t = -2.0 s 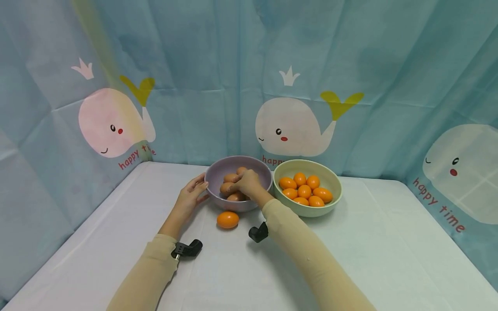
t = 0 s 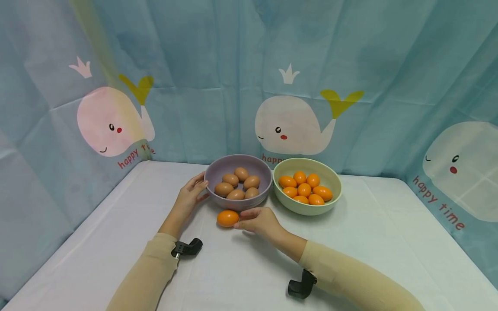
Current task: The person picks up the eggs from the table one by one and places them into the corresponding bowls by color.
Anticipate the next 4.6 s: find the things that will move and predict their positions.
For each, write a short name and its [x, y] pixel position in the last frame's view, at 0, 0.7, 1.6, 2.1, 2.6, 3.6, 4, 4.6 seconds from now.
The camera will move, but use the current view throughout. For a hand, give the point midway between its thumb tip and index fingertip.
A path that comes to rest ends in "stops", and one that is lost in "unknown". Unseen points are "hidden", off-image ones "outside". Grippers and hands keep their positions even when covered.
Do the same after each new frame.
orange egg: [228, 219] [226, 219] [226, 226] [241, 207] [269, 178] [290, 170] stops
right hand: [231, 222] [228, 223] [222, 225] [238, 205] [268, 175] [289, 169] [289, 169] [306, 162]

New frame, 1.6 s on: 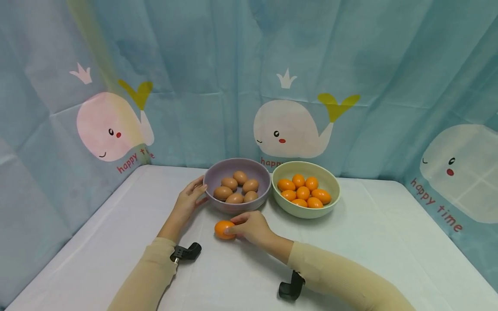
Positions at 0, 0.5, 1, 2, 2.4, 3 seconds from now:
orange egg: [225, 230] [240, 210] [268, 181] [289, 173] stops
right hand: [221, 229] [237, 208] [267, 178] [287, 172] [288, 172] [304, 165]

